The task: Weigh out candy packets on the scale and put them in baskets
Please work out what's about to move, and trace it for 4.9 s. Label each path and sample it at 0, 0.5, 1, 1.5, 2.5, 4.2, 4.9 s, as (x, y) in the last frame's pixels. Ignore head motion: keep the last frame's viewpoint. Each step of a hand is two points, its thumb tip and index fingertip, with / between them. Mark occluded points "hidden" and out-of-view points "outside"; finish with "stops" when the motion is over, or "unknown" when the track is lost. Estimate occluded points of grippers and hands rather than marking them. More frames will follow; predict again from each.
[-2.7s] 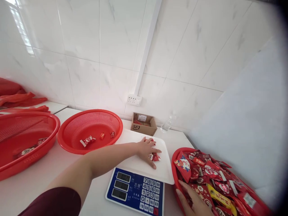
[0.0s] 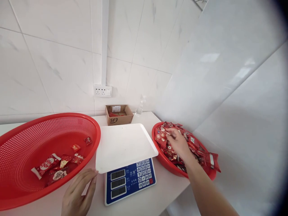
red candy packet with circle pattern: (170, 137) (124, 139) stops
yellow candy packet: hidden hidden (180, 142) (136, 144) (132, 138) stops
right hand: (166, 134)/(165, 130) (178, 150)/(173, 142) (182, 142)/(179, 137) (132, 150)/(131, 139) (163, 142)/(161, 131) (186, 141)/(185, 135) (172, 156)/(166, 141)

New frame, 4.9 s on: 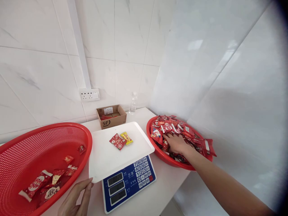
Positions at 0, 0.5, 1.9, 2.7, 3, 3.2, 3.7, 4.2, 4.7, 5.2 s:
red candy packet with black picture: hidden hidden hidden (141, 136) (126, 151) (117, 163) stops
dark red candy packet: hidden hidden hidden (149, 134) (135, 144) (134, 146) (134, 149) stops
red candy packet with white round label: hidden hidden hidden hidden hidden hidden hidden hidden (167, 133) (129, 146)
right hand: (169, 149)/(162, 135) (172, 138)/(170, 129) (175, 132)/(175, 128) (147, 137)/(148, 138) (127, 146)/(134, 149) (130, 142)/(138, 147) (148, 137)/(147, 135) (168, 141)/(167, 140) (169, 131)/(168, 131) (132, 141)/(131, 141)

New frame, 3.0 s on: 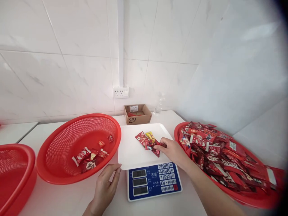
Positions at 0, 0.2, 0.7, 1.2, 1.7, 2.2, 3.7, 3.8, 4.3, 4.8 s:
red candy packet with black picture: (156, 149) (146, 157) stops
red candy packet with white round label: hidden hidden hidden hidden (204, 142) (156, 146) (150, 147) stops
left hand: (118, 170)/(121, 167) (119, 170)/(122, 167) (119, 170)/(122, 167) (122, 172)/(122, 168) (120, 170)/(122, 167) (119, 170)/(122, 167) (128, 169)/(130, 162) (140, 167)/(141, 155) (160, 153)/(151, 135) (163, 149)/(157, 140)
right hand: (154, 145)/(160, 150) (157, 142)/(165, 148) (177, 141)/(175, 139) (202, 152)/(201, 150) (207, 141)/(203, 140) (160, 141)/(157, 141) (201, 167)/(197, 162) (202, 167)/(197, 161) (208, 171)/(198, 163) (206, 171)/(198, 163)

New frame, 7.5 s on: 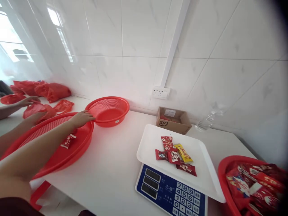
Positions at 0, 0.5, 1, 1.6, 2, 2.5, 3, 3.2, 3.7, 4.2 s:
red candy packet with circle pattern: (167, 143) (167, 143) (167, 140) (152, 129) (122, 128) stops
yellow candy packet: (183, 153) (183, 153) (183, 153) (183, 153) (183, 153) (163, 136) (147, 121) (143, 123) (130, 128) (130, 128)
red candy packet with black picture: (162, 155) (162, 155) (156, 143) (151, 132) hidden hidden hidden hidden hidden hidden
dark red candy packet: (187, 169) (187, 169) (187, 169) (187, 169) (187, 169) (190, 159) (173, 144) (173, 144) (177, 142) (147, 146)
red candy packet with white round label: (174, 156) (174, 156) (174, 156) (174, 156) (174, 156) (172, 150) (141, 124) (134, 125) (113, 129) (113, 129)
round red plastic basket: (107, 111) (109, 112) (118, 119) stops
left hand: (88, 120)/(95, 121) (121, 126)/(121, 120) (173, 168)/(177, 146) (155, 131)/(156, 129) (155, 137)/(156, 127) (192, 164)/(186, 156) (151, 121)/(148, 122) (145, 121)/(142, 120) (173, 149)/(179, 150) (151, 132)/(153, 130)

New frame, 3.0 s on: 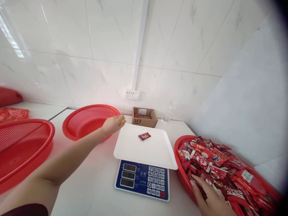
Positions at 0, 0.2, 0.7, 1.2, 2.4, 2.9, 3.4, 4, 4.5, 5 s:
yellow candy packet: (122, 121) (118, 124) (107, 130) stops
dark red candy packet: (144, 136) (144, 136) (147, 135) (122, 143) hidden hidden (88, 133) stops
red candy packet with white round label: (117, 124) (110, 127) (88, 134) (88, 134) hidden hidden hidden hidden hidden hidden
left hand: (125, 120)/(123, 122) (120, 121)/(117, 121) (145, 141)/(149, 141) (126, 130)/(128, 128) unknown
right hand: (192, 184)/(191, 177) (192, 184)/(191, 176) (194, 183)/(191, 177) (194, 184)/(190, 176) (196, 181)/(191, 175) (183, 151)/(183, 143) (200, 158)/(196, 159) (190, 170)/(184, 164) (195, 174)/(186, 170) (203, 148)/(207, 150)

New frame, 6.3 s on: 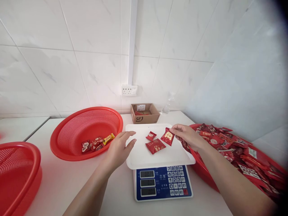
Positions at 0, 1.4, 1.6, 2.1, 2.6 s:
red candy packet with cream label: (168, 136) (174, 154) stops
maroon candy packet with white print: (184, 143) (165, 137) stops
right hand: (168, 130)/(171, 133) (215, 173)/(205, 157) (209, 166)/(202, 156) (226, 148)/(221, 143) (227, 146)/(223, 144)

